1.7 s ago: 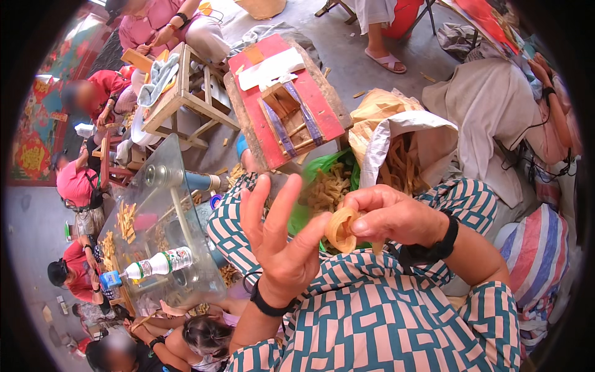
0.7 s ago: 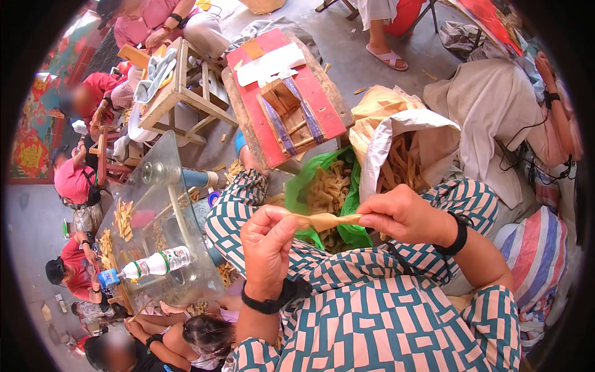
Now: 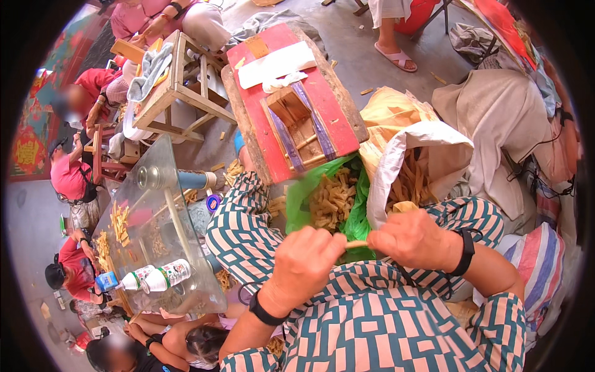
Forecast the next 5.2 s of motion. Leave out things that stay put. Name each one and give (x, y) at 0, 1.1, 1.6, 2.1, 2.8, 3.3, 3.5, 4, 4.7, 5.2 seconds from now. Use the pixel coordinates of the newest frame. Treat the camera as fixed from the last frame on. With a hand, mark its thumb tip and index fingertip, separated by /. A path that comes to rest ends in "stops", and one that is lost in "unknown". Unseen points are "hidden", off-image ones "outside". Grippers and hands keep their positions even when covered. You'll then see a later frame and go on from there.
long tan tofu skin strip: (356, 245) (339, 225) (338, 236) (354, 237) (342, 237) (344, 238) (341, 245) (337, 234) (314, 149) (329, 139)
left hand: (330, 246)/(336, 234) (326, 215)/(338, 220) (345, 297)/(336, 282) (345, 266)/(356, 259) (343, 257)/(337, 252) (343, 253)/(336, 245) (317, 243)/(317, 242) (316, 242)/(315, 220) (287, 160)/(286, 152) (284, 166)/(283, 156)
right hand: (379, 239)/(382, 238) (352, 205)/(339, 197) (360, 257)/(351, 258) (367, 247)/(365, 256) (345, 243)/(349, 233) (346, 247)/(328, 216) (356, 243)/(339, 211) (362, 241)/(369, 236) (348, 144)/(353, 143) (346, 146)/(350, 141)

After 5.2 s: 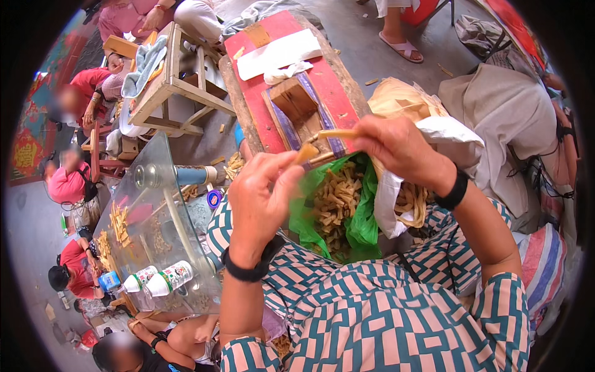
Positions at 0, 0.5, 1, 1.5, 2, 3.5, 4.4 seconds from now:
long tan tofu skin strip: (338, 134) (347, 241) (329, 259) (374, 257) (369, 242) (352, 250) (344, 152)
left hand: (290, 163)/(288, 153) (336, 250)/(344, 248) (342, 318)/(344, 300) (365, 282)/(370, 277) (332, 260)/(338, 255) (332, 251)/(334, 244) (284, 171)/(286, 163)
right hand: (357, 142)/(361, 136) (364, 222)/(363, 215) (369, 268)/(356, 265) (374, 266)/(373, 271) (368, 246)/(358, 232) (374, 251)/(379, 247) (361, 151)/(362, 144)

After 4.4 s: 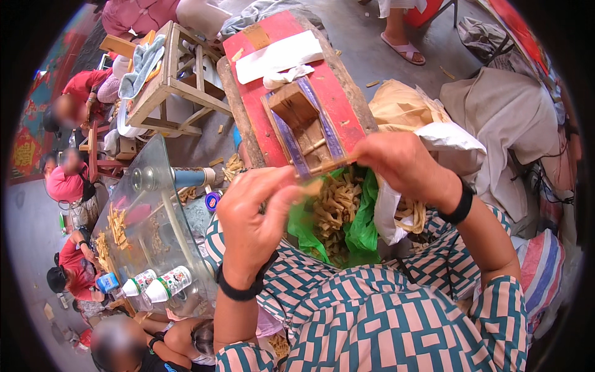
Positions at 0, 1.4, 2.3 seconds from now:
long tan tofu skin strip: (344, 161) (362, 276) (352, 258)
left hand: (283, 182)/(284, 173) (343, 269)/(350, 265) (329, 254)/(326, 251)
right hand: (362, 160)/(363, 153) (380, 273)/(374, 277) (371, 258)/(353, 227)

